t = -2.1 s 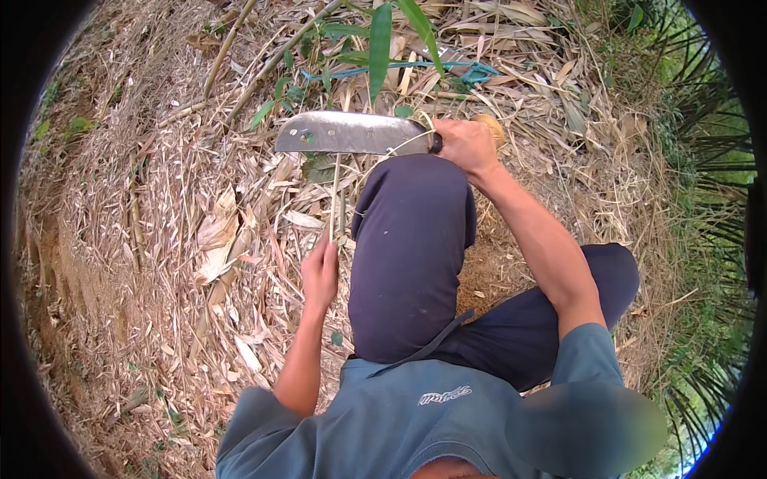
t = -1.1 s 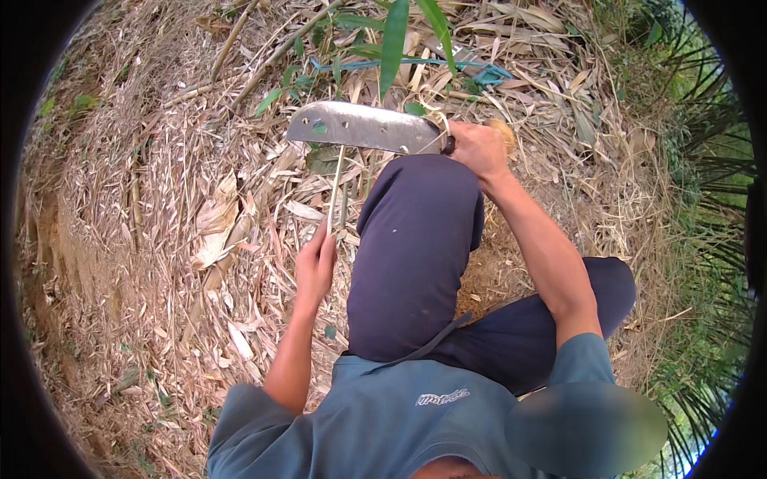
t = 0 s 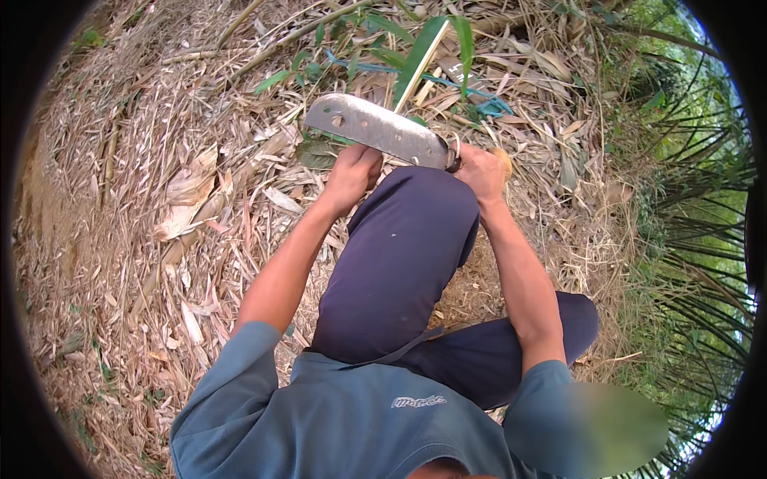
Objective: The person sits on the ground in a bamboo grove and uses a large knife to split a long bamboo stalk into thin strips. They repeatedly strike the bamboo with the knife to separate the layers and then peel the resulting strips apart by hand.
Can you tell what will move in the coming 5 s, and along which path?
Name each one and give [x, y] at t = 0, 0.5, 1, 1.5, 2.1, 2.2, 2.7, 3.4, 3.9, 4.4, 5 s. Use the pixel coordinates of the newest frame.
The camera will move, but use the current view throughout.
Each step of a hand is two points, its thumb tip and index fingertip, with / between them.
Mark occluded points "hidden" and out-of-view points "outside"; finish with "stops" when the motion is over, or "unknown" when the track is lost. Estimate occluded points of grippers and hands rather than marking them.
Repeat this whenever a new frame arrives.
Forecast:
large knife with perforated blade and wooden handle: [403, 137] [411, 141] [418, 142] [495, 103] [640, 226] [644, 222] [645, 236] [561, 317] [555, 316] [546, 308] [541, 312]
thin pale bamboo strip: [381, 132] [354, 215] [367, 214] [334, 89] [556, 223] [557, 234] [566, 257] [565, 297] [560, 308] [551, 308] [550, 312]
left hand: [376, 150]/[384, 158] [344, 231]/[346, 215] [350, 240]/[354, 219] [331, 151]/[353, 139] [547, 233]/[548, 237] [547, 241]/[544, 251] [565, 253]/[561, 273] [551, 295]/[535, 306] [549, 312]/[541, 310] [527, 313]/[526, 308] [532, 321]/[520, 314]
right hand: [434, 165]/[451, 148] [448, 172]/[458, 152] [448, 170]/[465, 159] [524, 158]/[536, 142] [605, 221]/[597, 224] [606, 222]/[599, 223] [610, 237]/[603, 243] [569, 346]/[574, 352] [563, 341]/[571, 346] [557, 341]/[568, 342] [555, 340]/[568, 340]

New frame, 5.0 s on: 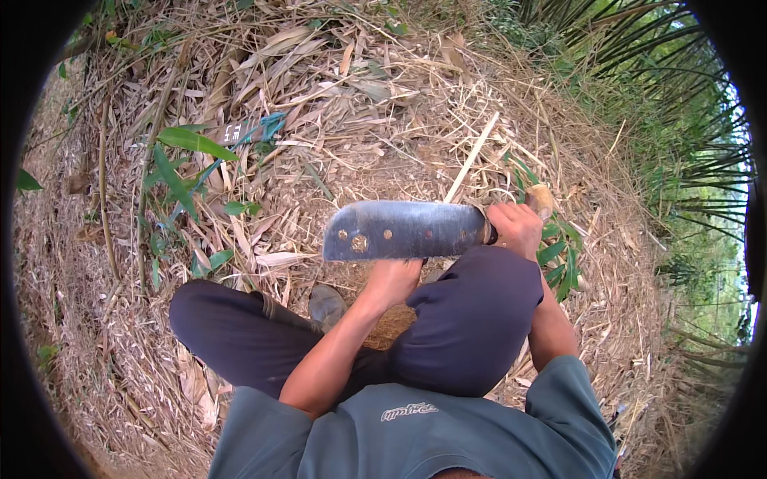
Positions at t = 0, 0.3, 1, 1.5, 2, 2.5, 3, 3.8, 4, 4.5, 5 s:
large knife with perforated blade and wooden handle: [431, 229] [447, 211] [359, 141] [351, 159] [373, 117] [357, 128] [449, 51] [361, 113] [345, 125] [339, 129] [327, 165]
thin pale bamboo strip: [436, 220] [399, 279] [356, 127] [352, 147] [351, 151] [346, 162] [341, 171] [332, 168] [328, 169] [333, 176] [325, 174]
left hand: [424, 248]/[414, 251] [396, 279]/[395, 292] [349, 144]/[360, 165] [350, 176]/[355, 189] [345, 155]/[357, 171] [342, 172]/[353, 188] [332, 177]/[349, 195] [328, 174]/[342, 177] [327, 174]/[339, 173] [333, 188]/[347, 188] [325, 175]/[335, 179]
right hand: [473, 234]/[492, 217] [489, 219]/[508, 211] [418, 151]/[438, 137] [402, 129]/[429, 141] [396, 129]/[421, 131] [400, 113]/[422, 116] [442, 93]/[453, 92] [393, 130]/[404, 128] [389, 129]/[398, 122] [392, 122]/[405, 116] [369, 142]/[384, 131]

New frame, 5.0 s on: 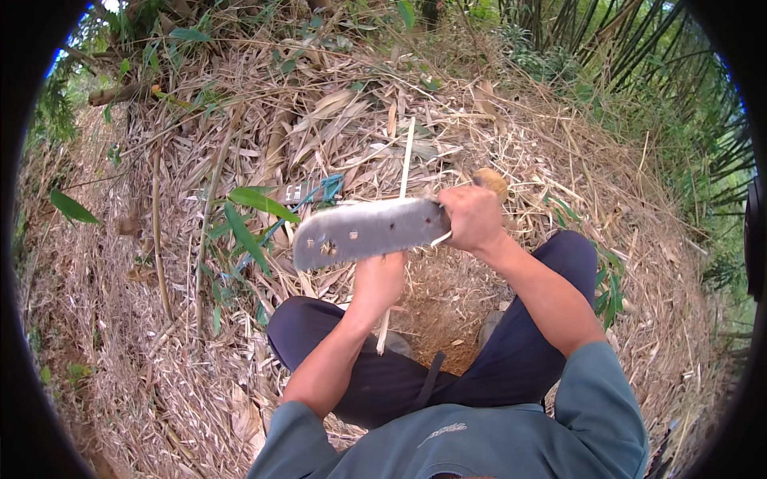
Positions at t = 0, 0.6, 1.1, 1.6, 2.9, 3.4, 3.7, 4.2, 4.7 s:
large knife with perforated blade and wooden handle: [395, 226] [414, 183] [438, 136] [454, 140] [401, 199] [488, 131] [395, 214] [404, 201] [430, 166]
thin pale bamboo strip: [397, 235] [402, 247] [401, 251] [393, 229] [400, 238] [396, 240] [396, 235] [397, 233] [401, 238]
left hand: [398, 236]/[406, 239] [405, 247]/[414, 246] [403, 246]/[419, 246] [379, 220]/[406, 216] [403, 239]/[411, 245] [403, 239]/[411, 245] [403, 227]/[406, 235] [404, 226]/[402, 229] [409, 234]/[407, 244]
right hand: [430, 205]/[441, 193] [449, 196]/[454, 192] [466, 169]/[470, 166] [472, 175]/[482, 175] [448, 190]/[456, 183] [482, 155]/[487, 156] [436, 205]/[444, 189] [439, 198]/[443, 185] [452, 187]/[459, 181]

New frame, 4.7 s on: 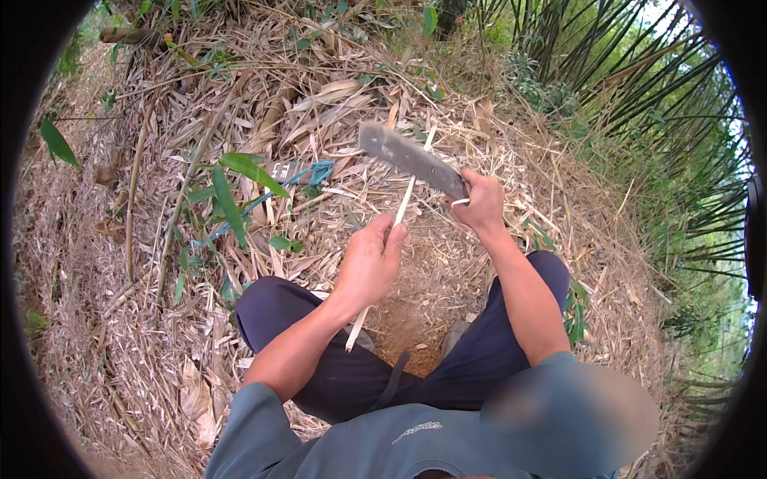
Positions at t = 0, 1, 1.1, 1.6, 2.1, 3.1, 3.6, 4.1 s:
large knife with perforated blade and wooden handle: [430, 169] [481, 142] [472, 140] [418, 178] [446, 145] [465, 145] [520, 148] [496, 157]
thin pale bamboo strip: [394, 232] [400, 232] [383, 220] [395, 235] [397, 254] [395, 212] [414, 233] [408, 245]
left hand: [404, 229]/[398, 239] [405, 227]/[412, 239] [394, 211]/[408, 227] [402, 228]/[402, 244] [413, 240]/[405, 255] [396, 213]/[406, 225] [411, 230]/[426, 240] [406, 228]/[433, 236]
right hand: [447, 193]/[455, 189] [474, 169]/[482, 175] [466, 174]/[474, 177] [440, 192]/[449, 191] [457, 184]/[457, 175] [452, 191]/[458, 208] [483, 175]/[485, 187] [465, 179]/[472, 197]

